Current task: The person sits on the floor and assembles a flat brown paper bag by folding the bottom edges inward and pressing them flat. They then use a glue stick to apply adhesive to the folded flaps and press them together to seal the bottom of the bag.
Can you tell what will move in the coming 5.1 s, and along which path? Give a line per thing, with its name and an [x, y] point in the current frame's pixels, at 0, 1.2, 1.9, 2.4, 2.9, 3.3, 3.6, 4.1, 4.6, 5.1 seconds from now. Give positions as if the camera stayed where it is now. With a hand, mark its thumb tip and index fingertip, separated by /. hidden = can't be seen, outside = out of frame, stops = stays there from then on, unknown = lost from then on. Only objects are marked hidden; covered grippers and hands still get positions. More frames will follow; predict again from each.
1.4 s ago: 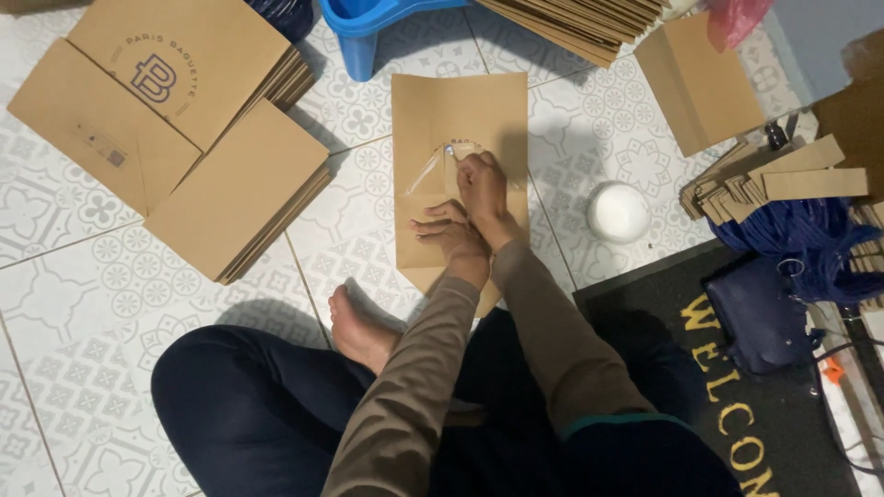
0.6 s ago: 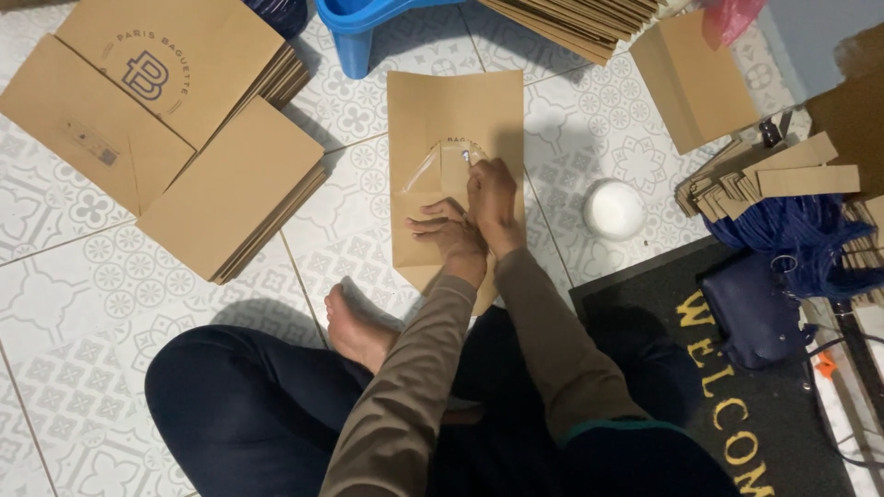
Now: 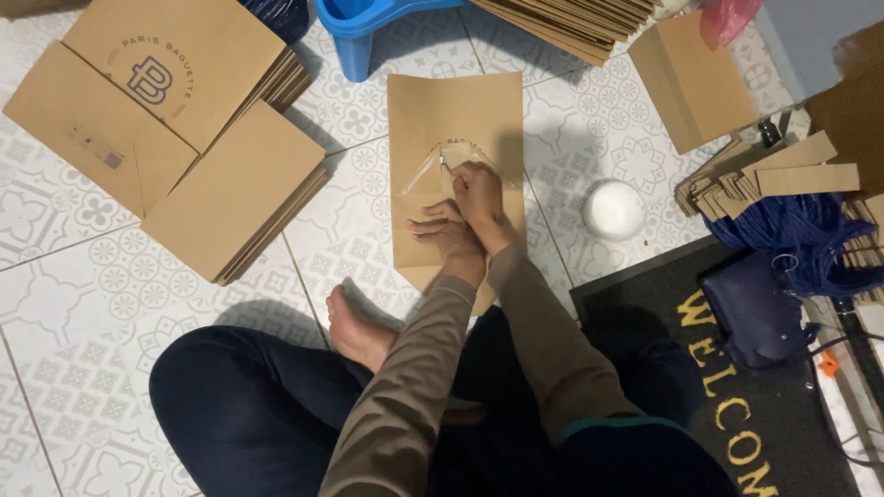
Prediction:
thin glue brush: [449, 168] [599, 201] stops
left hand: [463, 222]/[452, 206] [408, 202]/[398, 179] [412, 201]/[417, 185] [415, 215]/[427, 203] [409, 235]/[422, 213] [409, 244]/[421, 214] [410, 244]/[419, 214] [419, 254]/[437, 230] [429, 267]/[448, 244] [438, 261]/[443, 244]
right hand: [460, 175]/[456, 175] [511, 186]/[509, 158] [509, 206]/[494, 187] [497, 195]/[502, 205] [491, 221]/[483, 203] [452, 223]/[441, 197] [519, 219]/[513, 197] [508, 250]/[495, 228] [499, 264]/[482, 246] [495, 262]/[479, 244]

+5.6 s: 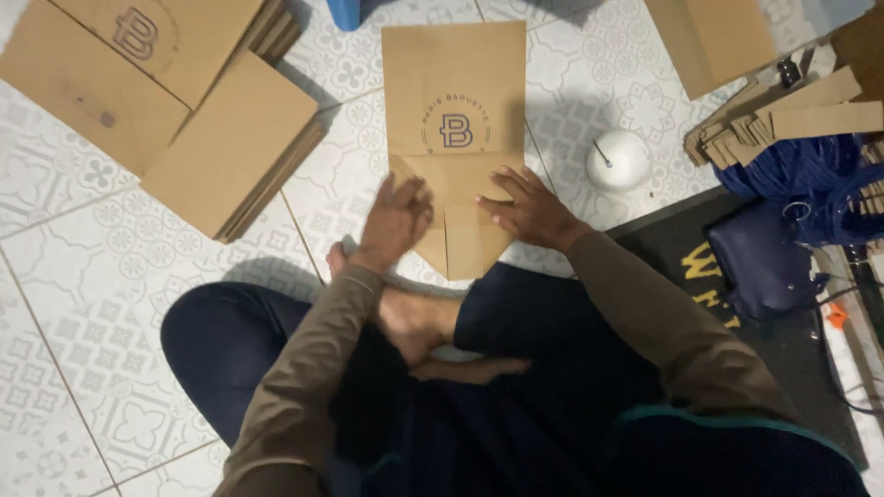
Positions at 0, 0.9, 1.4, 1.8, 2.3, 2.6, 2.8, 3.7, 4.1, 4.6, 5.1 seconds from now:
brown paper bag with logo: [456, 150] [451, 144] [434, 132] [435, 125] [432, 122] [433, 118] [434, 117] [435, 119] [431, 117] stops
thin glue brush: [602, 153] [602, 153] [616, 160] [627, 165] [648, 147] [579, 160] [542, 180] [522, 220] [533, 196] [530, 190] [539, 182]
left hand: [431, 209]/[429, 192] [441, 194]/[445, 168] [428, 189]/[434, 163] [431, 187]/[436, 160] [432, 184]/[433, 158] [458, 175]/[435, 154] [487, 180]/[443, 140] [487, 185]/[440, 141] [489, 180]/[441, 138] [491, 180]/[441, 139] [488, 174]/[437, 132]
right hand: [493, 219]/[477, 200] [485, 214]/[467, 197] [568, 150]/[579, 133] [638, 166]/[636, 158] [661, 153]/[659, 148] [597, 165]/[591, 160] [555, 187]/[553, 180] [533, 215]/[528, 207] [547, 199]/[542, 192] [542, 195]/[540, 188] [554, 189]/[548, 184]

